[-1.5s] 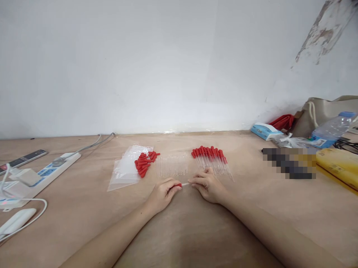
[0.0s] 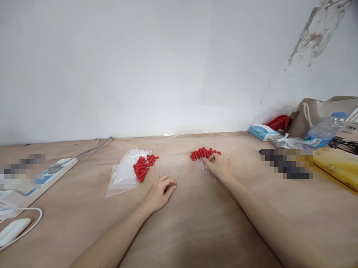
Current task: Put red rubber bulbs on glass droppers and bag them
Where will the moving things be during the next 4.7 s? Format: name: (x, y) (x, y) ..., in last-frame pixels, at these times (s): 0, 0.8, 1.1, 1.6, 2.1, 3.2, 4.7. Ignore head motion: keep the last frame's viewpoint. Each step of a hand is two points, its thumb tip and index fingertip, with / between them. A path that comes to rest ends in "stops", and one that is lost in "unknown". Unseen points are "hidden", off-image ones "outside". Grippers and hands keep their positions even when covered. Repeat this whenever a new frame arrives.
red rubber bulb: hidden hidden hidden (157, 171) (175, 185) (178, 191) (189, 155)
glass dropper tube: hidden hidden (194, 162) (197, 173) (187, 184) (187, 190) hidden
left hand: (175, 186)/(178, 187) (155, 171)/(151, 172) (146, 170)/(144, 171) (160, 172)/(160, 170) (178, 187)/(180, 184) (180, 192)/(182, 195) (172, 182)/(171, 183)
right hand: (205, 159)/(209, 164) (187, 164)/(188, 166) (196, 165)/(198, 170) (201, 177)/(200, 178) (195, 186)/(189, 184) (193, 189)/(189, 192) (187, 162)/(189, 164)

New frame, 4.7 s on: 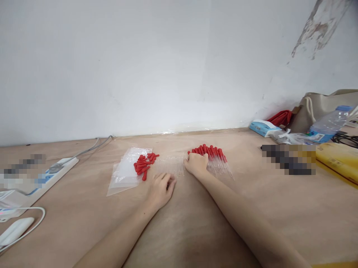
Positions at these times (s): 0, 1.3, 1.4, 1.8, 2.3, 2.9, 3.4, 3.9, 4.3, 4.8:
red rubber bulb: (145, 176) (174, 182) (175, 182) (175, 184) (177, 189) (176, 184) (190, 154) stops
glass dropper tube: hidden (188, 181) (188, 181) (186, 185) (187, 187) (186, 184) (193, 164) hidden hidden hidden
red rubber bulb: hidden hidden hidden hidden hidden hidden hidden hidden (146, 169) (155, 168)
left hand: (172, 180)/(172, 180) (176, 184)/(178, 182) (177, 185)/(179, 182) (177, 185)/(179, 186) (180, 190)/(182, 192) (177, 185)/(179, 180) (175, 184)/(177, 180) (170, 180)/(171, 180) (147, 170)/(145, 171) (156, 171)/(156, 169)
right hand: (187, 159)/(190, 161) (196, 185)/(191, 183) (196, 186)/(190, 184) (195, 187)/(187, 184) (195, 187)/(189, 188) (192, 185)/(191, 188) (195, 158)/(197, 163) (188, 163)/(192, 167) (187, 162)/(190, 166) (198, 179)/(196, 178)

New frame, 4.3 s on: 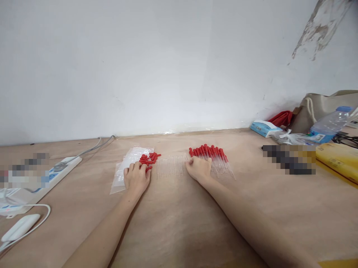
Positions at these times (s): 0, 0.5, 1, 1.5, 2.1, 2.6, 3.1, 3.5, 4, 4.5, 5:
red rubber bulb: (149, 168) (158, 167) (181, 181) (182, 187) (183, 191) (191, 155) (188, 153) stops
glass dropper tube: hidden (196, 174) (192, 181) (190, 185) (190, 189) (196, 164) hidden hidden hidden hidden hidden
red rubber bulb: hidden hidden hidden hidden hidden hidden hidden (156, 168) (178, 181) (181, 187) (181, 191)
glass dropper tube: hidden hidden hidden hidden hidden hidden hidden hidden (190, 180) (190, 186) (190, 188)
left hand: (149, 169)/(147, 170) (158, 170)/(158, 168) (180, 182)/(184, 180) (184, 187)/(186, 189) (186, 191)/(187, 193) (158, 172)/(156, 169) (153, 173)/(151, 175) (157, 171)/(156, 169) (181, 184)/(182, 182) (182, 188)/(185, 188) (184, 191)/(185, 193)
right hand: (188, 162)/(191, 166) (200, 178)/(197, 177) (197, 184)/(193, 182) (198, 184)/(191, 185) (195, 187)/(193, 190) (200, 167)/(197, 169) (191, 159)/(190, 160) (187, 162)/(189, 164) (197, 182)/(191, 179) (197, 186)/(190, 186) (197, 187)/(192, 189)

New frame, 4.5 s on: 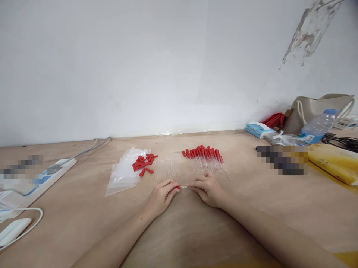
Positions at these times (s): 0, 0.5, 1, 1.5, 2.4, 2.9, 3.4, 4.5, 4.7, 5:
red rubber bulb: (177, 188) (177, 192) (179, 192) (188, 155) hidden hidden hidden hidden hidden hidden
glass dropper tube: (186, 187) (186, 189) (185, 190) (193, 164) hidden hidden hidden hidden hidden hidden
red rubber bulb: hidden hidden hidden hidden hidden (173, 184) (176, 186) (185, 171) (194, 153) (189, 154)
glass dropper tube: hidden hidden hidden hidden hidden (191, 179) (186, 186) (193, 179) (197, 162) (192, 162)
left hand: (178, 189)/(182, 188) (180, 192)/(182, 194) (181, 193)/(182, 194) (155, 173)/(153, 169) (141, 173)/(146, 164) (175, 185)/(176, 185) (178, 188)/(180, 189) (172, 183)/(172, 174) (171, 184)/(173, 181) (172, 185)/(173, 184)
right hand: (193, 187)/(186, 186) (193, 187)/(188, 190) (190, 189)/(187, 192) (195, 163)/(196, 170) (178, 164)/(179, 167) (197, 181)/(193, 180) (192, 188)/(187, 188) (195, 178)/(193, 182) (198, 160)/(199, 165) (194, 155)/(196, 160)

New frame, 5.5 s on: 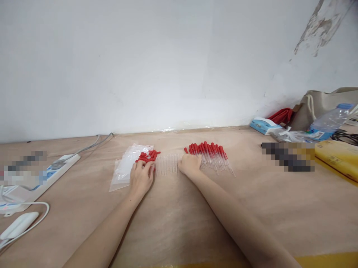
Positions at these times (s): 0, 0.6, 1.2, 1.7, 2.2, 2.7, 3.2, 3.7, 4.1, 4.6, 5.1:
red rubber bulb: (152, 167) (159, 165) (178, 179) (182, 185) (181, 189) (186, 170) (199, 148) hidden hidden hidden hidden
glass dropper tube: hidden (199, 169) (191, 180) (190, 183) (190, 187) (195, 177) (201, 158) hidden hidden hidden hidden
red rubber bulb: hidden hidden hidden hidden hidden hidden hidden hidden hidden (160, 158) (176, 176)
glass dropper tube: hidden hidden hidden hidden hidden hidden hidden hidden hidden (201, 167) (191, 177)
left hand: (155, 167)/(155, 164) (159, 168)/(160, 162) (180, 181)/(183, 182) (182, 186)/(185, 189) (185, 190)/(186, 191) (173, 177)/(174, 167) (147, 162)/(144, 154) (149, 163)/(149, 159) (151, 162)/(150, 160) (159, 162)/(158, 158) (181, 178)/(177, 178)
right hand: (181, 160)/(184, 162) (204, 172)/(200, 167) (197, 184)/(191, 182) (199, 183)/(191, 183) (197, 187)/(192, 188) (198, 177)/(198, 183) (201, 151)/(202, 155) (179, 161)/(182, 162) (180, 161)/(181, 163) (203, 170)/(201, 170) (198, 182)/(193, 179)

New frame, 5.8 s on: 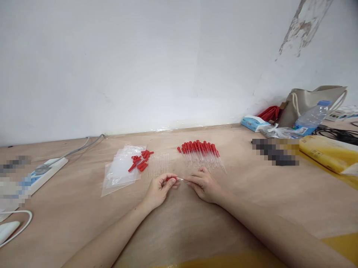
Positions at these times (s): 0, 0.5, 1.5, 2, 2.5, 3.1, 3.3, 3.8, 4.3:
red rubber bulb: (172, 179) (173, 184) (183, 150) hidden hidden hidden hidden hidden hidden
glass dropper tube: (182, 179) (183, 183) (187, 159) hidden hidden hidden hidden hidden hidden
glass dropper tube: hidden hidden hidden hidden hidden (181, 159) (191, 163) (182, 176) (182, 180)
left hand: (176, 179)/(177, 178) (178, 186)/(179, 186) (169, 180)/(170, 174) (168, 179)/(170, 177) (145, 167)/(142, 166) (143, 166)/(143, 169) (143, 164)/(143, 166) (170, 178)/(176, 174) (173, 182)/(175, 183)
right hand: (190, 182)/(183, 180) (190, 183)/(186, 185) (188, 156)/(188, 161) (181, 153)/(186, 158) (168, 160)/(171, 162) (181, 159)/(182, 160) (194, 167)/(191, 166) (189, 179)/(186, 178) (189, 181)/(185, 182)

